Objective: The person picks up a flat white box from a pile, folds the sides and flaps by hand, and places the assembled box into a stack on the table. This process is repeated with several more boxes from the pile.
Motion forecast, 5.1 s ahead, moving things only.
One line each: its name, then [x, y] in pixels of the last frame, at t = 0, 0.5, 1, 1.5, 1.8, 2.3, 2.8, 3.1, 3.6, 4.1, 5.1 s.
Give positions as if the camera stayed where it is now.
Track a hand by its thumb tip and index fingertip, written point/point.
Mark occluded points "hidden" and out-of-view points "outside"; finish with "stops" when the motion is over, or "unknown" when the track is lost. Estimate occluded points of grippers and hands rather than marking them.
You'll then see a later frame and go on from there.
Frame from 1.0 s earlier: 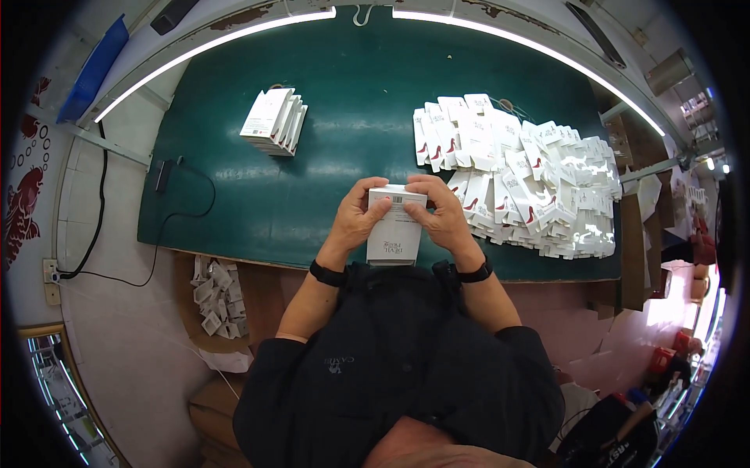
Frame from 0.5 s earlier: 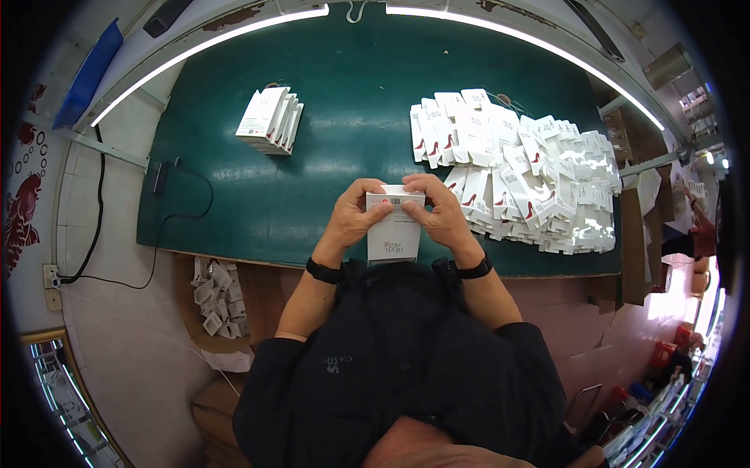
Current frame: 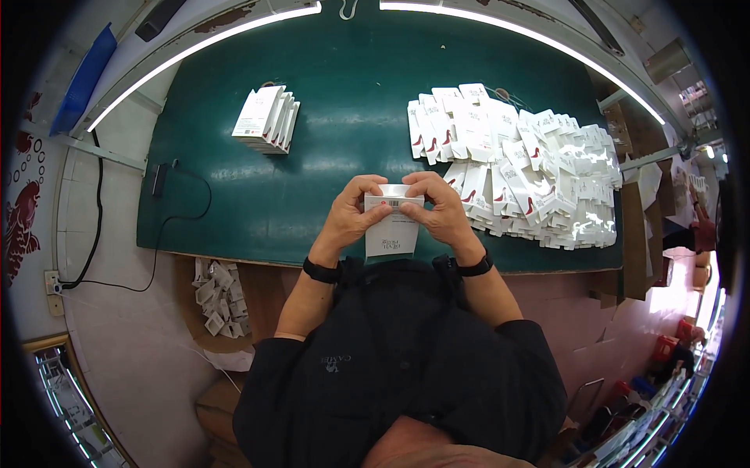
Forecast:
white printed carton: [393, 219] [393, 217] [386, 211] [386, 206] [391, 219] [358, 174] [250, 105] stops
left hand: [387, 209]/[380, 196] [387, 215]/[378, 199] [380, 205]/[371, 184] [365, 207]/[353, 173] [362, 233]/[376, 188] [333, 206]/[322, 160] [263, 125]/[229, 121] [267, 122]/[235, 117] [264, 122]/[231, 118] [274, 150]/[243, 142] [315, 206]/[299, 194]
right hand: [404, 208]/[409, 193] [404, 212]/[410, 195] [400, 209]/[404, 173] [407, 201]/[406, 181] [405, 203]/[401, 192] [429, 177]/[429, 163] [424, 194]/[424, 180] [427, 195]/[427, 183] [431, 192]/[433, 181] [499, 176]/[509, 169] [533, 166]/[543, 157]

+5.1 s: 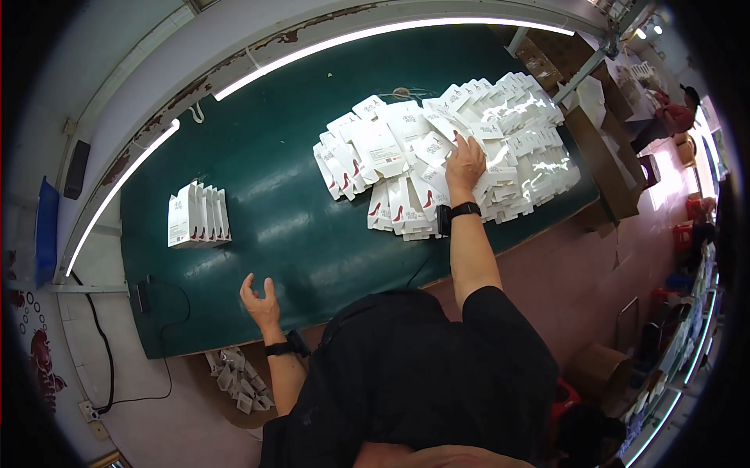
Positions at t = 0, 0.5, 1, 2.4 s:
white carton with window: [446, 126] [426, 125] [297, 229] [319, 257]
left hand: [266, 280]/[250, 275] [283, 264]/[267, 250] [296, 255]/[287, 232] [269, 257]/[297, 228]
right hand: [455, 151]/[461, 137] [465, 156]/[465, 145] [346, 217]/[336, 213] [331, 234]/[318, 234]

